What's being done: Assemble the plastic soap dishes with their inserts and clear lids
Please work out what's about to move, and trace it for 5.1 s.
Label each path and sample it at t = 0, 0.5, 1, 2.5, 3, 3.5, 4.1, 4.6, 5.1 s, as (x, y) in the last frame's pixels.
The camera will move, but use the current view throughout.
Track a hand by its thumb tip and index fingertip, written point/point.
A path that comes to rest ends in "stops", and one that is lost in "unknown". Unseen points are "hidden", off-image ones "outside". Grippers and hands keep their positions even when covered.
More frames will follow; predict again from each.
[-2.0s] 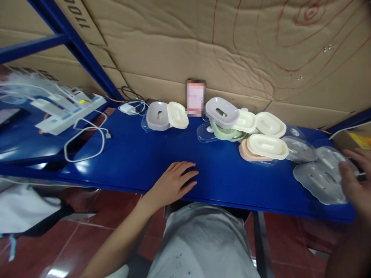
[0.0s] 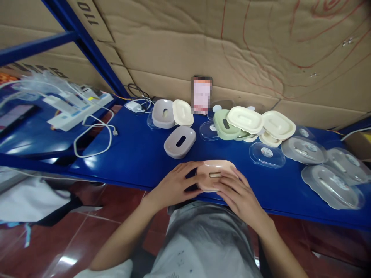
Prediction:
pink slotted soap dish insert: (217, 175) (217, 176) (217, 180) (346, 162) stops
clear lid with sticker: (267, 155) (264, 160) (222, 179) (351, 160) stops
lavender slotted soap dish insert: (180, 142) (180, 142) (180, 142) (181, 141) (207, 166) (203, 173) (216, 175) (227, 177) (212, 168)
green slotted soap dish insert: (225, 124) (225, 124) (225, 124) (225, 124) (225, 124) (212, 157) (207, 168) (243, 168) (268, 173)
left hand: (201, 188)/(206, 178) (203, 192)/(206, 180) (203, 193)/(206, 164) (187, 162)/(184, 147) (198, 182)/(200, 177) (198, 182)/(198, 159) (199, 183)/(203, 168) (198, 181)/(210, 171) (203, 182)/(205, 177)
right hand: (220, 193)/(211, 187) (261, 174)/(266, 159) (229, 197)/(224, 180) (292, 168)/(323, 151) (226, 157)/(223, 141) (230, 176)/(224, 166) (223, 187)/(215, 177) (255, 189)/(256, 180) (273, 193)/(274, 184)

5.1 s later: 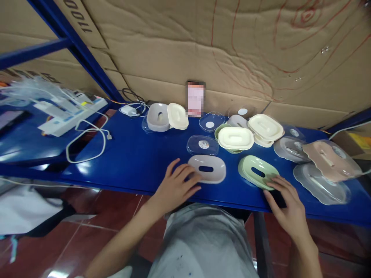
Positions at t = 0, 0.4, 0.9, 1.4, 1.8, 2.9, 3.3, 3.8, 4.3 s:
lavender slotted soap dish insert: (206, 169) (187, 155) (152, 152) stops
green slotted soap dish insert: (259, 172) (256, 170) (256, 170) (226, 180) (212, 181) (196, 170) (195, 184) (198, 187) (203, 187)
cream soap dish base: (235, 138) (237, 138) (215, 181) (209, 190) (213, 197) hidden hidden hidden hidden
clear lid with sticker: (202, 145) (202, 145) (202, 145) (202, 145) (202, 145) (202, 145) (202, 145) (227, 171) (200, 186)
left hand: (198, 184)/(200, 178) (181, 167)/(184, 162) (204, 199)/(212, 189) (203, 198)/(211, 178) (204, 199)/(208, 185) (199, 189)/(201, 179) (196, 200)/(199, 195) (191, 199)/(204, 195) (197, 203)/(202, 170)
right hand: (266, 192)/(267, 183) (243, 151)/(240, 145) (233, 199)/(227, 189) (238, 198)/(233, 187) (229, 200)/(221, 189) (206, 161)/(198, 147) (208, 165)/(200, 151) (236, 188)/(234, 173) (217, 205)/(207, 194)

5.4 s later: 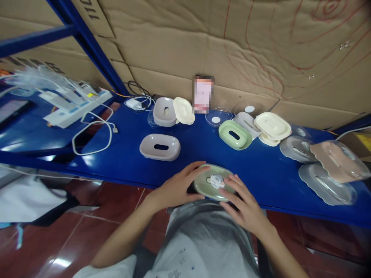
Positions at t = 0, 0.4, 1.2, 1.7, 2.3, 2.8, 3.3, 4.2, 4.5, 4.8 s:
lavender slotted soap dish insert: (160, 147) (160, 147) (162, 139) stops
green slotted soap dish insert: (215, 183) (247, 176) (274, 162) stops
clear lid with sticker: (216, 181) (251, 175) (283, 158) stops
cream soap dish base: (184, 110) (184, 110) (213, 149) (225, 169) (226, 177) hidden hidden hidden hidden hidden
lavender slotted soap dish insert: (165, 111) (165, 111) (165, 111) (166, 109) (227, 161) (225, 165) (225, 165) (228, 165) (229, 166) (234, 170)
clear lid with sticker: (151, 118) (151, 118) (151, 118) (151, 118) (151, 118) (151, 118) (176, 132) (229, 162) (229, 164) (234, 168)
left hand: (205, 199)/(211, 168) (181, 160)/(182, 149) (212, 164)/(217, 160) (174, 120)/(170, 115) (210, 171)/(218, 169) (200, 142)/(200, 138) unknown
right hand: (224, 201)/(218, 191) (256, 195)/(256, 182) (241, 191)/(241, 175) (230, 189)/(228, 176) (236, 186)/(238, 170) (235, 187)/(232, 179) (236, 186)/(232, 179) (237, 184)/(240, 167) (235, 185)/(242, 165) (240, 186)/(246, 169)

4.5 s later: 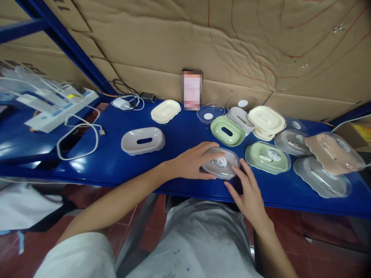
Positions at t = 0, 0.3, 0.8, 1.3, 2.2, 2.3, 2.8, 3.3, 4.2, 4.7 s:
lavender slotted soap dish insert: (221, 164) (226, 168) (281, 153) (269, 121) (255, 114) stops
clear lid with sticker: (221, 162) (227, 167) (284, 150) (271, 117) (256, 110) stops
cream soap dish base: (166, 111) (166, 111) (166, 111) (170, 120) (197, 150) (202, 159) (211, 162) (223, 172) hidden hidden
green slotted soap dish insert: (228, 131) (228, 131) (228, 131) (228, 131) (227, 139) (228, 143) (233, 141) (220, 152) (226, 160) (227, 159)
left hand: (215, 179)/(225, 157) (209, 162)/(215, 137) (172, 129)/(167, 121) (169, 133)/(168, 130) (191, 166)/(187, 160) (197, 172)/(195, 164) (204, 174)/(220, 148) (209, 169)/(218, 156) (215, 138)/(215, 125) (208, 130)/(210, 129)
right hand: (228, 183)/(234, 163) (233, 185)/(238, 167) (276, 170)/(300, 154) (267, 133)/(283, 116) (239, 153)/(235, 151) (248, 148)/(243, 146) (248, 148)/(243, 148) (239, 154)/(232, 143) (227, 182)/(224, 170) (230, 180)/(225, 168)

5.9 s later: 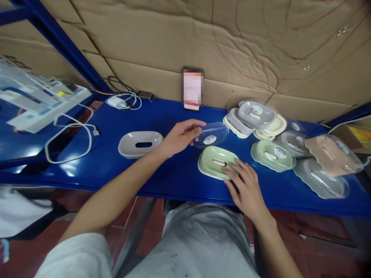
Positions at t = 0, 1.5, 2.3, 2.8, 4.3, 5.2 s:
lavender slotted soap dish insert: (141, 144) (141, 144) (141, 144) (141, 144) (141, 144) (199, 172)
green slotted soap dish insert: (272, 156) (272, 156) (272, 156) (264, 157) (155, 106) (155, 106)
clear lid with sticker: (276, 154) (276, 154) (276, 154) (267, 155) (154, 102) (154, 102)
lavender slotted soap dish insert: (256, 115) (256, 115) (256, 115) (256, 115) (200, 143) (197, 140)
clear lid with sticker: (257, 112) (257, 112) (257, 112) (257, 112) (200, 141) (198, 137)
green slotted soap dish insert: (219, 163) (218, 161) (219, 159) (195, 139) (172, 121) (166, 123)
clear lid with sticker: (210, 136) (218, 157) (219, 156) (195, 137) (173, 118) (166, 119)
cream soap dish base: (277, 125) (277, 125) (277, 125) (277, 125) (277, 125) (228, 172)
left hand: (205, 130)/(206, 126) (211, 178)/(222, 148) (215, 174)/(226, 148) (187, 149)/(197, 129) (172, 127)/(180, 119) (187, 188)/(195, 184)
right hand: (227, 181)/(222, 172) (226, 174)/(232, 151) (227, 174)/(234, 152) (260, 170)/(269, 152) (208, 156)/(206, 136) (236, 191)/(236, 176)

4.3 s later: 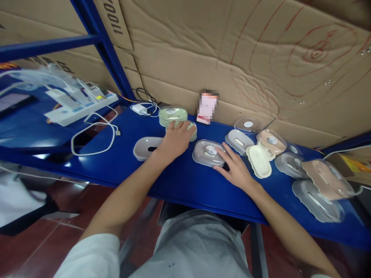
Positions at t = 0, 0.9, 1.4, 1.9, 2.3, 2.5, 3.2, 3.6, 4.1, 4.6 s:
lavender slotted soap dish insert: (148, 148) (203, 179) (223, 179) (222, 177) (220, 177) (218, 177) (216, 176) (217, 177) (218, 176) (211, 180)
cream soap dish base: (259, 161) (235, 184) hidden hidden hidden hidden hidden hidden hidden hidden
clear lid with sticker: (248, 124) (248, 124) (248, 124) (248, 124) (248, 125) (250, 126) (244, 176) (227, 178) (227, 178) (218, 182)
left hand: (187, 136)/(194, 130) (196, 193)/(205, 190) (217, 190)/(226, 186) (217, 191)/(224, 187) (216, 191)/(224, 187) (215, 191)/(224, 186) (211, 188)/(218, 186) (210, 189)/(222, 172) (212, 191)/(220, 172) (205, 195)/(211, 177)
right hand: (216, 166)/(215, 148) (239, 203)/(241, 187) (236, 197)/(234, 186) (255, 154)/(253, 142) (253, 131)/(255, 120) (255, 128)/(255, 123) (255, 185)/(249, 182) (233, 195)/(229, 185) (237, 196)/(230, 183) (236, 202)/(233, 189)

